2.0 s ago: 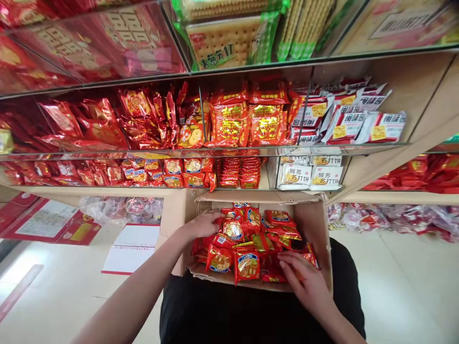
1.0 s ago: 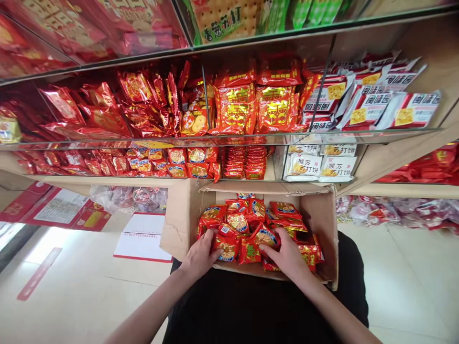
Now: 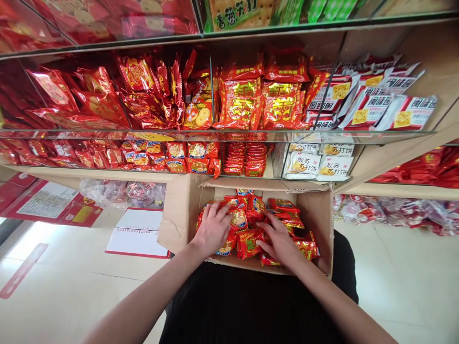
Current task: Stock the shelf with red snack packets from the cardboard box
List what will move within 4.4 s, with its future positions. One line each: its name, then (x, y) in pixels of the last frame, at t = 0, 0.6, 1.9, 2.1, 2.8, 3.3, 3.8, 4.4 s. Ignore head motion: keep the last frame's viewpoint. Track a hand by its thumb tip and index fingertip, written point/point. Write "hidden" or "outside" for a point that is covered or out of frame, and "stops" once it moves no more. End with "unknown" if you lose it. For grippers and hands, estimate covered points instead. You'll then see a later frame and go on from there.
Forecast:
red snack packet with gold print: hidden hidden hidden hidden hidden hidden (296, 226) (302, 238)
left hand: (231, 229)/(235, 221) (248, 250)/(255, 244) (209, 208)/(211, 205) (209, 207)/(211, 205) (210, 207)/(210, 207) (209, 206)/(209, 208) (232, 221)/(240, 216) (274, 248)/(278, 226)
right hand: (258, 241)/(256, 225) (257, 248)/(246, 228) (264, 150)/(266, 148) unknown

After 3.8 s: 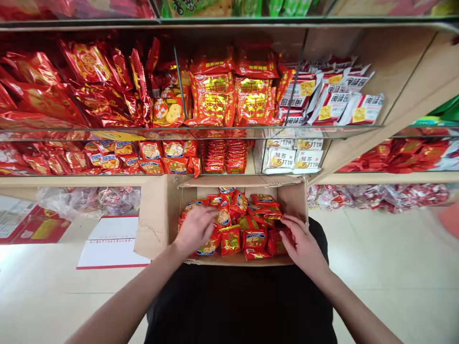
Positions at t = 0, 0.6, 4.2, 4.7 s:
red snack packet with gold print: (275, 221) (281, 231) hidden hidden
left hand: (214, 222)/(221, 216) (256, 245)/(258, 222) (198, 184)/(197, 173) (197, 184)/(197, 173)
right hand: (281, 233)/(276, 220) (283, 236)/(279, 229) unknown

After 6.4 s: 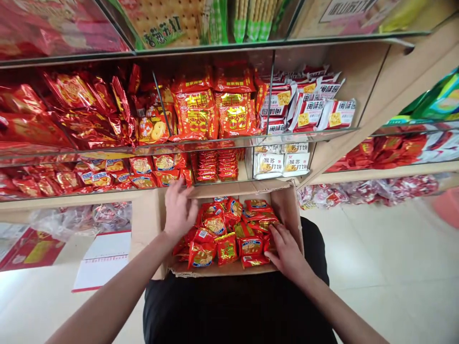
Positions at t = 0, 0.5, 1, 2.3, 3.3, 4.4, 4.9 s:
red snack packet with blue label: (273, 245) (277, 245) (262, 242) hidden hidden hidden hidden
red snack packet with blue label: (251, 247) (250, 247) (237, 242) hidden hidden hidden hidden
red snack packet with gold print: hidden hidden hidden hidden hidden (275, 229) (264, 225)
red snack packet with gold print: hidden hidden hidden hidden hidden (272, 249) (249, 239)
right hand: (269, 248)/(270, 227) (275, 242)/(273, 235) (268, 229)/(268, 229) (267, 230)/(262, 227) (265, 233)/(263, 222) (277, 226)/(282, 214) (269, 220)/(268, 213)

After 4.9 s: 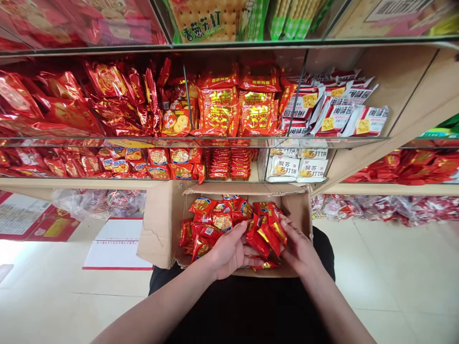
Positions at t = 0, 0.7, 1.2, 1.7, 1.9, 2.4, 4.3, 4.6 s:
red snack packet with gold print: (274, 227) (254, 237) (250, 241) (248, 242) (250, 254) (268, 229) hidden hidden
red snack packet with gold print: (258, 239) (245, 247) (235, 253) (235, 255) (235, 266) (219, 248) (186, 240) (186, 240)
red snack packet with gold print: hidden hidden hidden hidden hidden (213, 272) (182, 260) (182, 260)
left hand: (250, 224)/(257, 226) (249, 238)/(245, 217) (231, 234)/(249, 229) (245, 244)/(249, 229) (247, 254)/(253, 231) (215, 237)/(232, 236) (180, 235)/(196, 228) (180, 235)/(197, 228)
right hand: (281, 222)/(280, 215) (251, 251)/(262, 220) (247, 262)/(261, 224) (256, 254)/(256, 224) (255, 270)/(252, 229) (277, 223)/(280, 213) unknown

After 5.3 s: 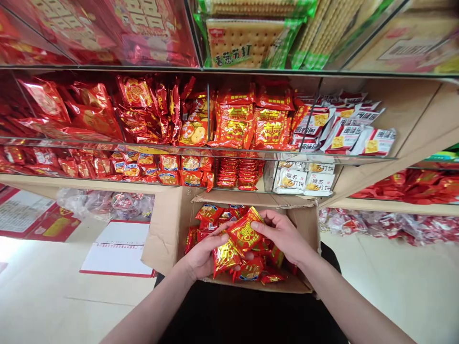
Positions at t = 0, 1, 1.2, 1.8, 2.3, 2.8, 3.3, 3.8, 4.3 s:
red snack packet with gold print: (227, 256) (189, 222) (187, 222) (205, 234) (253, 232) (271, 181) (261, 168) hidden hidden
left hand: (230, 234)/(240, 220) (197, 226)/(200, 213) (194, 226)/(198, 212) (193, 205)/(218, 204) (254, 241)/(252, 234) (211, 200)/(212, 192) stops
right hand: (251, 222)/(251, 220) (256, 174)/(258, 172) (253, 178)/(258, 176) (234, 215)/(231, 202) (262, 236)/(261, 227) (274, 186)/(276, 174) (259, 170)/(263, 168) (258, 173)/(264, 169) (253, 176)/(256, 175)

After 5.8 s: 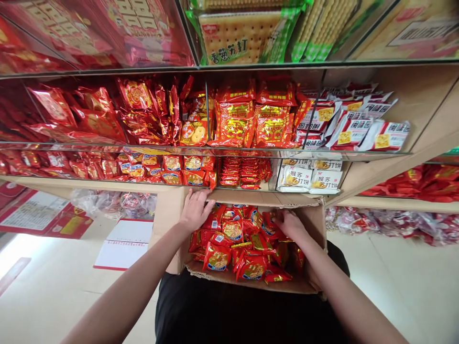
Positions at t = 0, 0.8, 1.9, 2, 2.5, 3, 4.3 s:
red snack packet with blue label: (252, 268) (268, 252) hidden hidden hidden hidden hidden
left hand: (212, 203)/(212, 192) (215, 254)/(213, 235) (232, 288)/(239, 262) (231, 284)/(236, 260) (231, 282)/(234, 258) (229, 282)/(232, 257) (249, 250)/(251, 245)
right hand: (276, 217)/(279, 211) (269, 247)/(268, 239) (248, 251)/(250, 250) (248, 256)/(251, 252) (253, 255)/(254, 249) (258, 252)/(258, 246) (262, 243)/(258, 227)

